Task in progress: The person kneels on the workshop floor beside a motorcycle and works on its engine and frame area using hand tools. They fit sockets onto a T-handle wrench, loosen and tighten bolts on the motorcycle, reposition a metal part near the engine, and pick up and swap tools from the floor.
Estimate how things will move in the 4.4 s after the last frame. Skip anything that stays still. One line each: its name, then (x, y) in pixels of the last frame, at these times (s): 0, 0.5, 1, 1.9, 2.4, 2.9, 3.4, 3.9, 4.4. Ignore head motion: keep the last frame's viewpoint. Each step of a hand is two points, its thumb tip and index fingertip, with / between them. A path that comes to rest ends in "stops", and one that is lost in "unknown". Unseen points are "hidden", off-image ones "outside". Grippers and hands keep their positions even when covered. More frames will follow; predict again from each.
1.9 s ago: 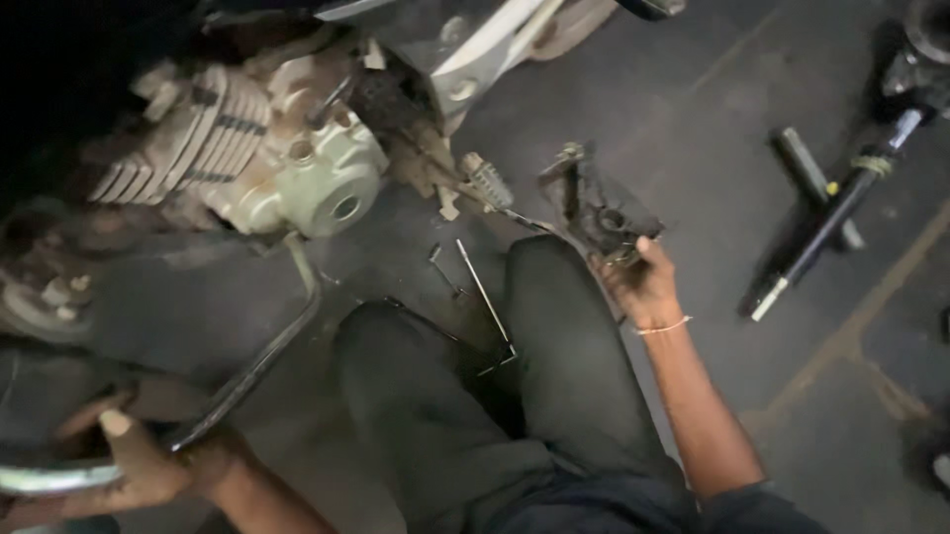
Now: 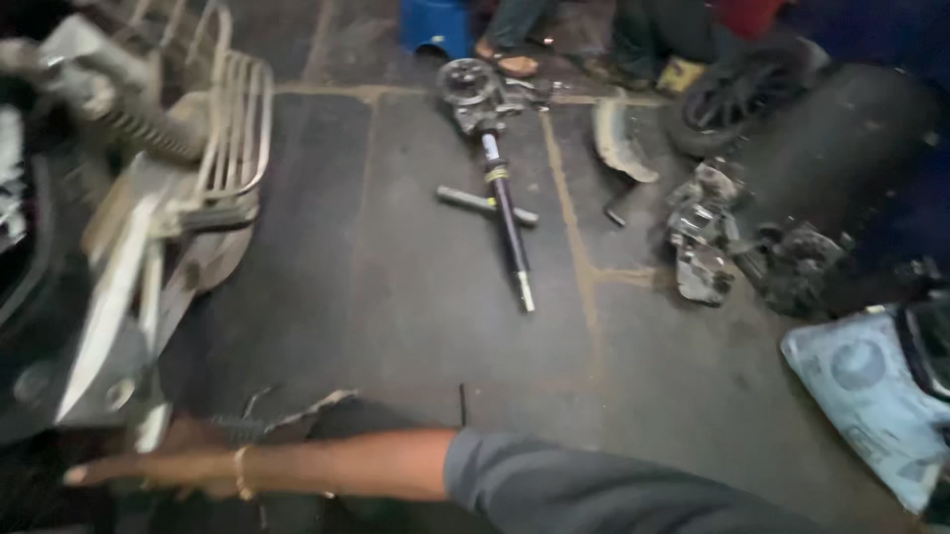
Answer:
silver metal sprocket cover: (148, 433) (110, 443) (137, 420) (93, 432) (88, 432) (100, 436) (133, 439) (188, 440) (162, 455)
right hand: (71, 481)/(121, 475) (37, 464)/(82, 468) (89, 449)/(113, 434) (74, 459)/(107, 438) (10, 496)/(153, 392) (81, 480)/(158, 401) (149, 467)/(182, 393) (201, 467)/(178, 416) (176, 479)/(190, 400)

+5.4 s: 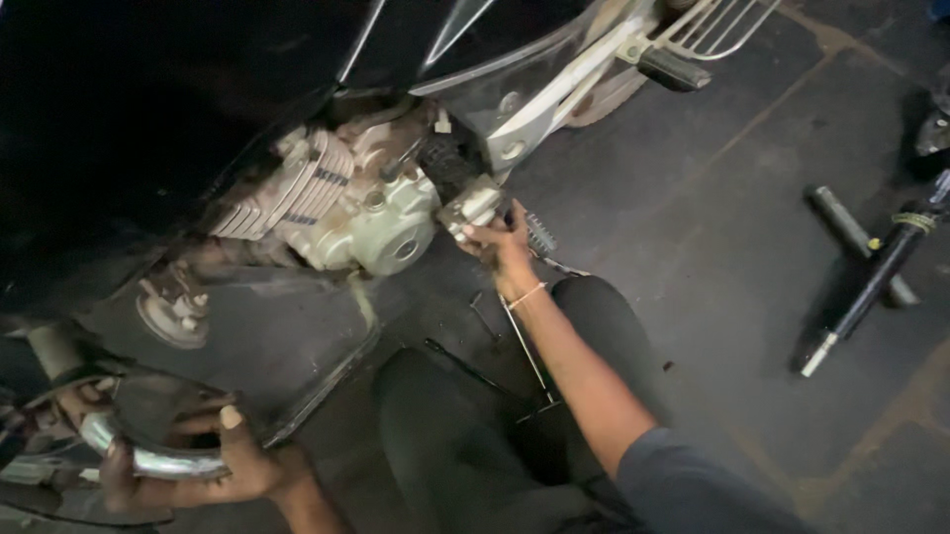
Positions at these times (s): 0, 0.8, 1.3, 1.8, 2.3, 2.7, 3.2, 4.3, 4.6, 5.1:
silver metal sprocket cover: (473, 211) (471, 176) (469, 172) (472, 170) (463, 175) (458, 167) (460, 174) (467, 173) (467, 173) (459, 168)
left hand: (224, 401)/(136, 446) (221, 411)/(109, 439) (219, 430)/(137, 444) (217, 407)/(115, 435) (222, 404)/(139, 441) (224, 410)/(142, 442) (224, 413)/(142, 446) (440, 244)/(464, 217) (432, 238)/(463, 204) (440, 223)/(460, 194)
right hand: (468, 229)/(499, 192) (461, 199)/(497, 180) (456, 189)/(484, 179) (452, 188)/(489, 191) (500, 177)/(522, 176) (511, 153)/(526, 152) (546, 168)/(560, 170) (511, 245)/(494, 213) (507, 238)/(497, 214) (503, 239)/(496, 223)

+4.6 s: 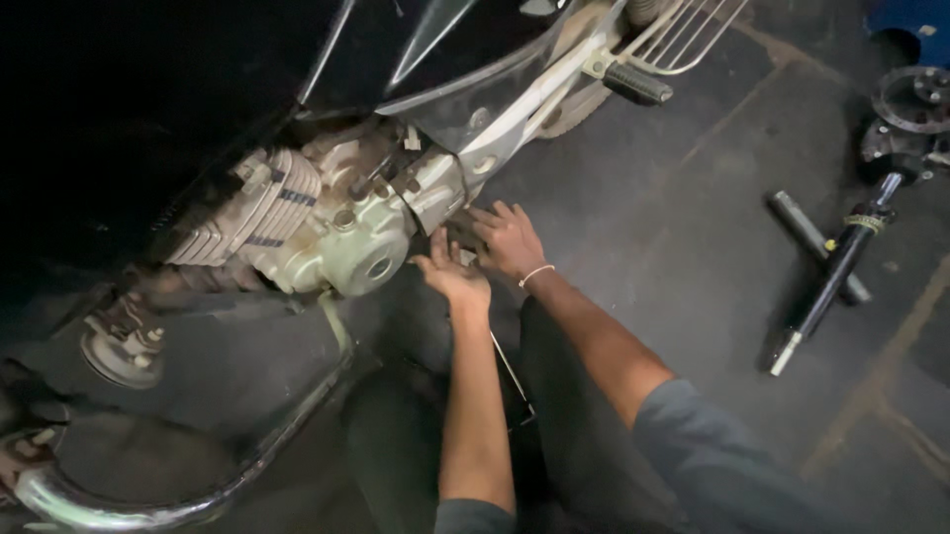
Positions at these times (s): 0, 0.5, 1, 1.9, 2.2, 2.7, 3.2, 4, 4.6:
black and grey patterned rag: hidden hidden hidden hidden hidden hidden (580, 486) (499, 255) (563, 229)
left hand: (404, 254)/(435, 219) (411, 239)/(431, 208) (419, 229)/(432, 210) (433, 227)/(429, 209) (449, 284)/(432, 271) (517, 377)/(512, 361) (587, 456)/(580, 431) (490, 276)/(484, 255) (500, 307)/(487, 276)
right hand: (480, 251)/(469, 227) (476, 252)/(469, 237) (475, 253)/(465, 233) (474, 255)/(461, 234) (473, 249)/(455, 217) (475, 241)/(470, 209) (485, 231)/(486, 201) (514, 264)/(510, 241) (547, 216)/(553, 206)

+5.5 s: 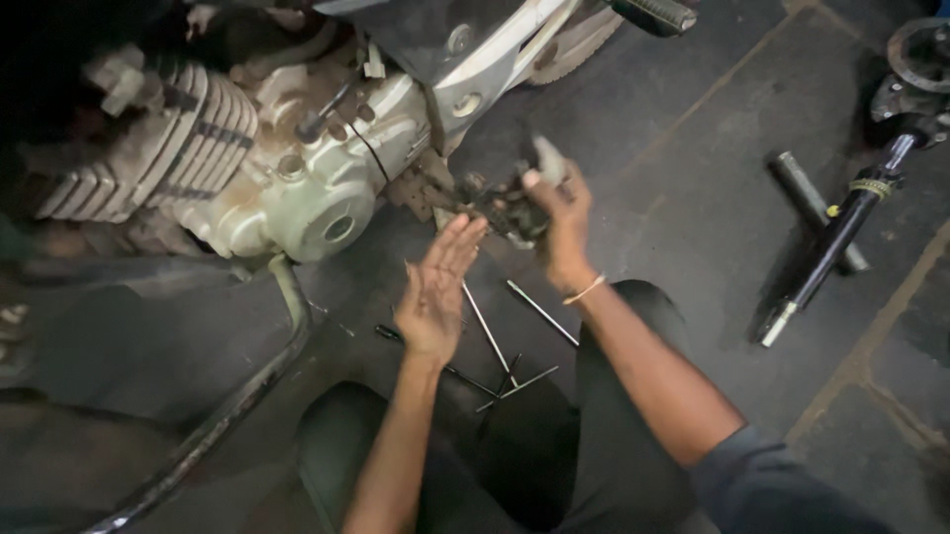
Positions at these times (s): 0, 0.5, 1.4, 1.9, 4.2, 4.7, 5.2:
black and grey patterned rag: (527, 200) (509, 225) (483, 222) (469, 221) (386, 446) (393, 378) (447, 397)
left hand: (412, 268)/(463, 224) (366, 251)/(344, 204) unknown
right hand: (511, 189)/(520, 167) (529, 201)/(475, 206) (601, 213)/(561, 204) (518, 227)/(492, 200) unknown

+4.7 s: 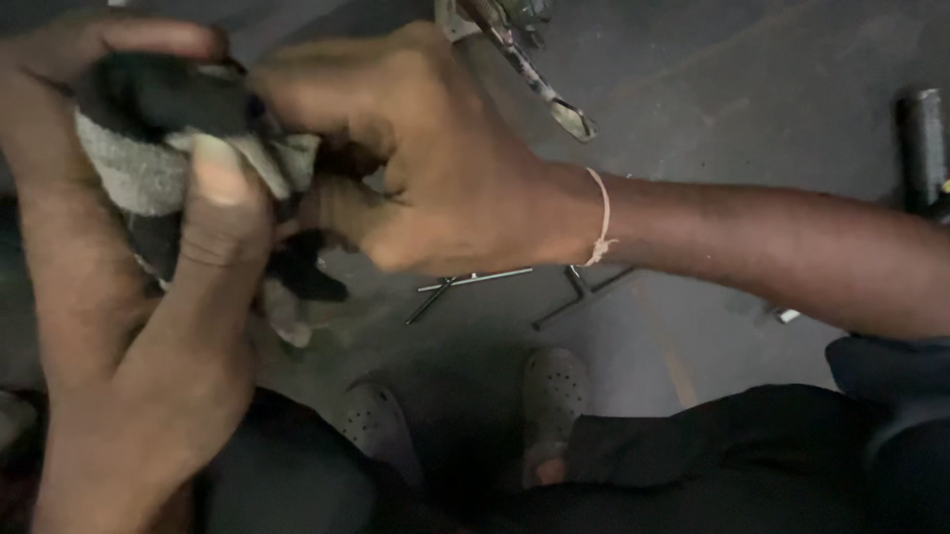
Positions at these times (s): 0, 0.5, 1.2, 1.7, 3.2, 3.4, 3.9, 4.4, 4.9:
T-handle wrench with silver shaft and black grip: (574, 279) (574, 279) (552, 223) (514, 116) (499, 156) (526, 216) (555, 261) (546, 252) (544, 250)
black and grey patterned rag: (175, 163) (314, 244) (478, 297) stops
small metal gear lever: (423, 142) (423, 142) (423, 142) (423, 142) (423, 142) (423, 142) (417, 143) (405, 136) (408, 127)
left hand: (222, 210)/(153, 127) (335, 250)/(294, 154) (496, 302)/(487, 271) (524, 100)/(535, 125) (472, 164)/(463, 166) (404, 193)/(398, 192) (421, 202)/(422, 173) (428, 186)/(427, 173) (436, 178)/(438, 166)
right hand: (336, 208)/(282, 145) (459, 214)/(439, 209) (591, 275)/(571, 253) (604, 228)/(542, 187) (547, 232)/(556, 198) (576, 283)/(584, 259) (581, 324)/(586, 315) (570, 317)/(576, 307) (567, 311)/(571, 300)

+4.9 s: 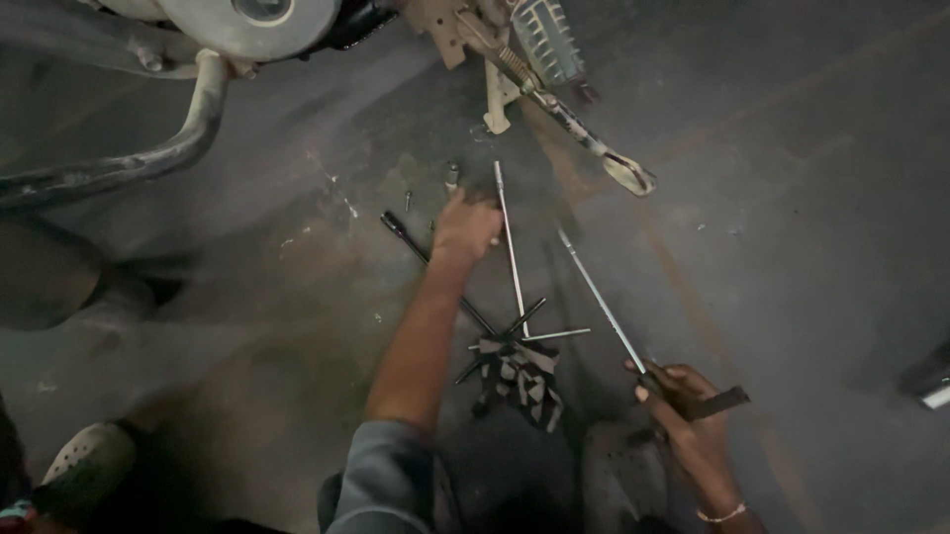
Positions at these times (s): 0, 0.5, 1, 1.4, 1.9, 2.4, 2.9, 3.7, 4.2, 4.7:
T-handle wrench with silver shaft and black grip: (610, 317) (592, 290) (597, 293) (586, 257) (534, 122) (536, 114) (539, 87) (570, 78) (555, 79) (554, 72)
small bolt: hidden (509, 183) (514, 179) (501, 130) hidden hidden hidden hidden hidden hidden
left hand: (492, 234)/(495, 222) (499, 182)/(502, 181) (512, 176)/(514, 165) (495, 132)/(502, 127) (438, 14)/outside (436, 4)/outside (445, 5)/outside (580, 80)/(612, 100) (568, 71)/(603, 86) (575, 70)/(628, 63)
right hand: (641, 392)/(647, 379) (652, 378)/(662, 373) (663, 377)/(685, 387) (652, 347)/(665, 352) (582, 203)/(589, 198) (580, 204)/(588, 190) (581, 177)/(574, 169) (622, 257)/(669, 210) (593, 279)/(679, 278) (642, 181)/(627, 222)

